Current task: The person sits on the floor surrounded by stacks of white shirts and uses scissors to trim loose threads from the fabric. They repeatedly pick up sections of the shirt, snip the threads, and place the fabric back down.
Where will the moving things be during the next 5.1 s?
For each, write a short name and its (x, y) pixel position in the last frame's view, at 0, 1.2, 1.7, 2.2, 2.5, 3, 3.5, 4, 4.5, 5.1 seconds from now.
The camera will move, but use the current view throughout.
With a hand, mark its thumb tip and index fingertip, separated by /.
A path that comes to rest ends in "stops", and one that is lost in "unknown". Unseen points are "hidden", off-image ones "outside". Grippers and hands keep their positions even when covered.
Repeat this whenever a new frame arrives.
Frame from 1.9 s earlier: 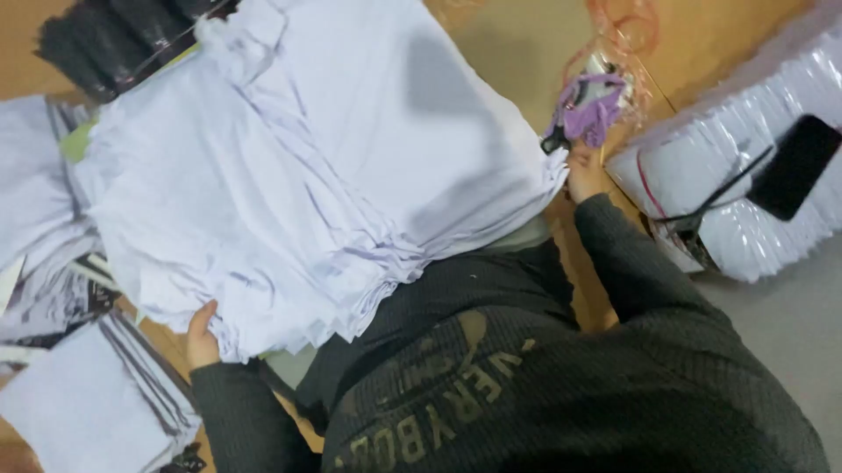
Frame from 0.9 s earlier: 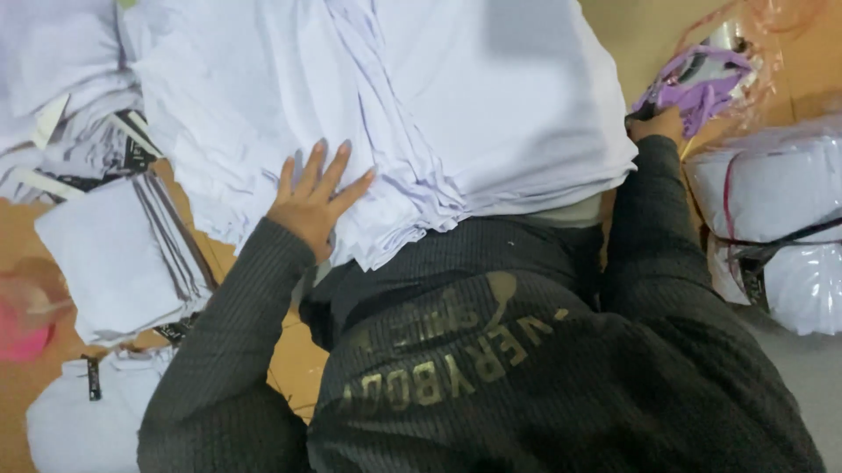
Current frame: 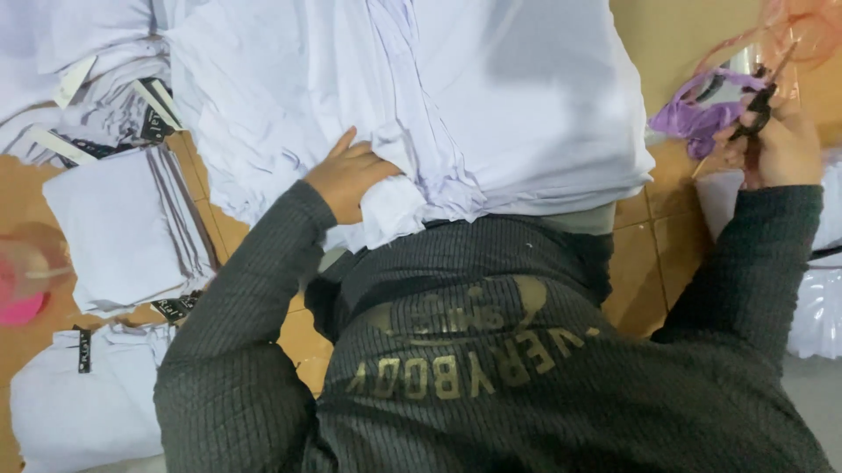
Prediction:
black-handled scissors: (759, 108) (749, 103) (791, 28) outside outside outside outside outside outside outside
white shirt: (421, 145) (428, 130) (327, 67) (430, 21) outside outside outside outside outside outside
left hand: (383, 210)/(400, 180) (441, 172)/(461, 151) (162, 20)/outside outside outside outside outside outside outside outside
right hand: (738, 109)/(741, 112) (750, 83)/(748, 80) (762, 35)/(765, 41) outside outside outside outside outside outside outside

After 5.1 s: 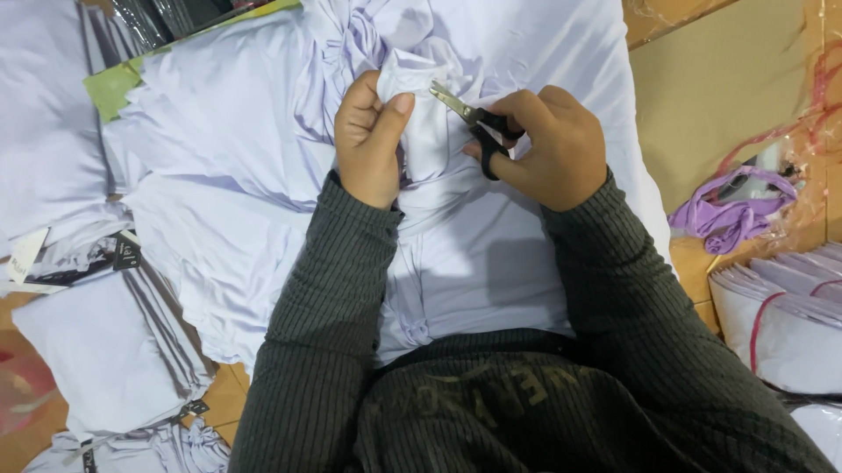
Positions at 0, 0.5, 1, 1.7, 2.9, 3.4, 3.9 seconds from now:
left hand: (406, 94)/(408, 92) (424, 100)/(418, 120) (412, 93)/(409, 114) (418, 98)/(418, 112) (417, 95)/(427, 110) (426, 104)/(418, 129) (410, 96)/(420, 110)
right hand: (467, 145)/(496, 112) (464, 143)/(491, 110) (465, 146)/(493, 113) (463, 145)/(488, 112) (466, 141)/(493, 114) (475, 132)/(496, 114) (461, 155)/(487, 127)

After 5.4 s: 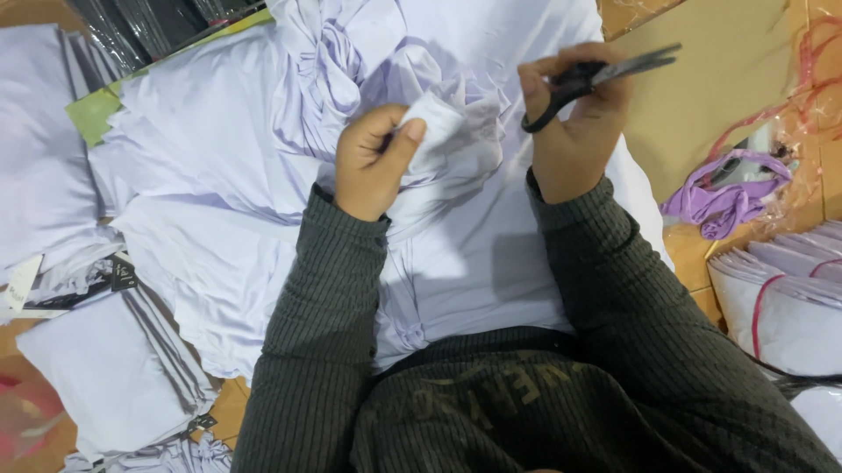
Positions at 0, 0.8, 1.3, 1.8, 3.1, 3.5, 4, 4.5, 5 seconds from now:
black-handled scissors: (585, 79) (453, 122) (455, 118) (456, 116) (526, 106) (644, 65) (533, 106) (540, 97) (510, 109)
left hand: (418, 121)/(421, 135) (391, 105)/(400, 115) (368, 95)/(358, 143) (386, 100)/(390, 132) (410, 111)/(412, 137) (420, 118)/(420, 146) (424, 117)/(403, 111) (442, 137)/(434, 141) (404, 125)/(432, 126)
right hand: (526, 70)/(568, 59) (449, 139)/(469, 117) (455, 130)/(474, 110) (489, 127)/(475, 108) (470, 129)/(504, 85) (571, 68)/(638, 48) (468, 140)/(491, 115) (473, 123)/(498, 109) (463, 135)/(480, 117)

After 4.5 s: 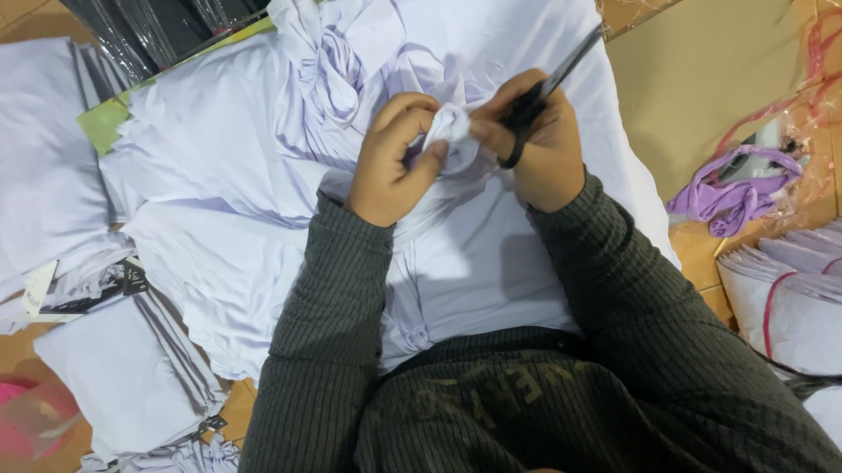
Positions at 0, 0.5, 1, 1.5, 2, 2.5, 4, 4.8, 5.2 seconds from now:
black-handled scissors: (537, 99) (508, 111) (518, 150) (547, 128) (513, 152) (509, 137) (515, 126) (459, 133) (460, 133)
left hand: (440, 140)/(432, 144) (402, 130)/(430, 130) (438, 131)/(447, 149) (447, 138)/(450, 129) (450, 144)/(456, 142) (390, 109)/(399, 131) (415, 120)/(427, 132) (370, 99)/(395, 117) (382, 105)/(399, 113)
right hand: (470, 126)/(495, 112) (461, 137)/(477, 120) (460, 143)/(482, 130) (474, 124)/(513, 115) (461, 140)/(484, 133) (461, 134)/(488, 115) (461, 141)/(483, 96) (444, 144)/(474, 135) (453, 146)/(469, 135)

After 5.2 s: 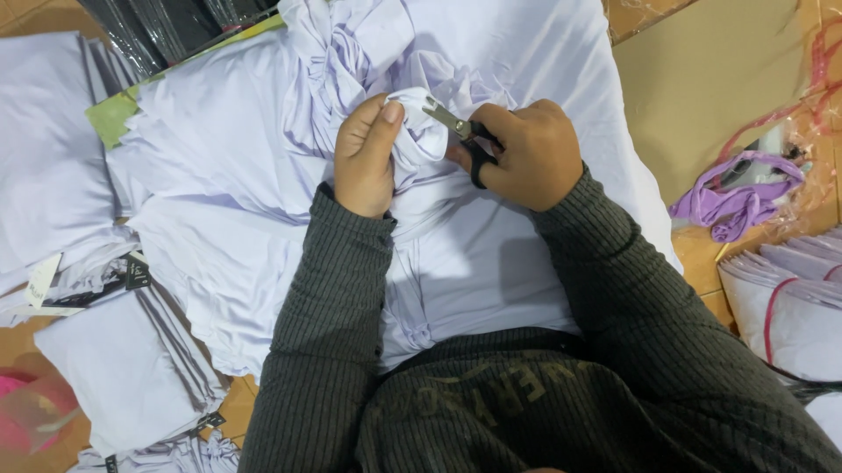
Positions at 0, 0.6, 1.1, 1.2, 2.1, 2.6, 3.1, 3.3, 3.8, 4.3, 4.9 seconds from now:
black-handled scissors: (467, 133) (522, 144) (513, 141) (516, 141) (466, 131) stops
left hand: (390, 103)/(408, 111) (413, 111)/(432, 116) (445, 133)/(453, 125) (463, 143)/(453, 133) (412, 104)/(418, 107) (428, 104)/(422, 115) stops
right hand: (460, 146)/(476, 135) (470, 141)/(495, 109) (469, 123)/(494, 123) (472, 121)/(499, 123) (448, 157)/(487, 140) (456, 154)/(483, 138) (451, 162)/(483, 144) stops

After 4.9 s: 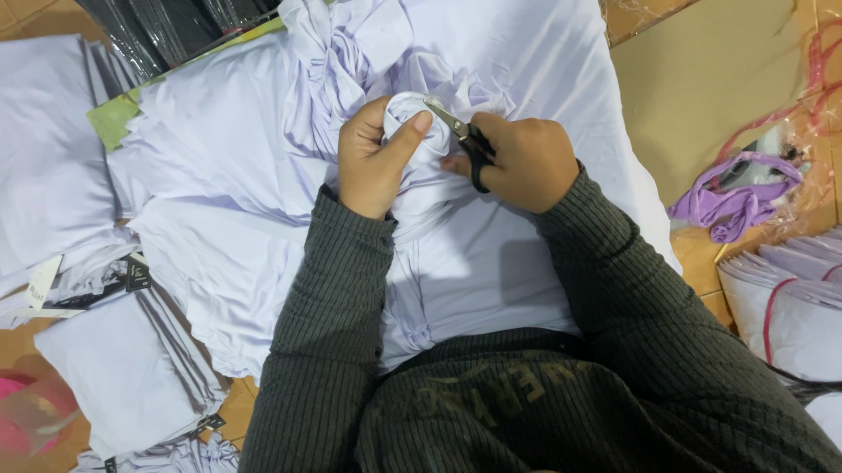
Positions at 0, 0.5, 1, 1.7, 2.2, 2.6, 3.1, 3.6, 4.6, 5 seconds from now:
black-handled scissors: (466, 134) (543, 94) (546, 83) (558, 124) (589, 75) (500, 143) (470, 133) (469, 133) (558, 137) (534, 139)
white shirt: (438, 193) (436, 189) (461, 175) (454, 185) (454, 184) (441, 186) (438, 190) (440, 190) (450, 187) (454, 188)
left hand: (431, 108)/(424, 123) (364, 101)/(361, 86) (367, 127)/(327, 107) (445, 127)/(407, 150) (440, 128)/(418, 151) (401, 105)/(408, 103) (400, 108)/(406, 106) (416, 112)/(417, 112) (437, 121)/(440, 107) (442, 127)/(429, 128)
right hand: (450, 160)/(483, 150) (542, 92)/(483, 95) (509, 78)/(541, 62) (506, 101)/(556, 93) (517, 76)/(565, 80) (462, 136)/(494, 130) (460, 153)/(489, 147) (466, 150)/(489, 142) (486, 146)/(518, 128) (484, 121)/(515, 116)

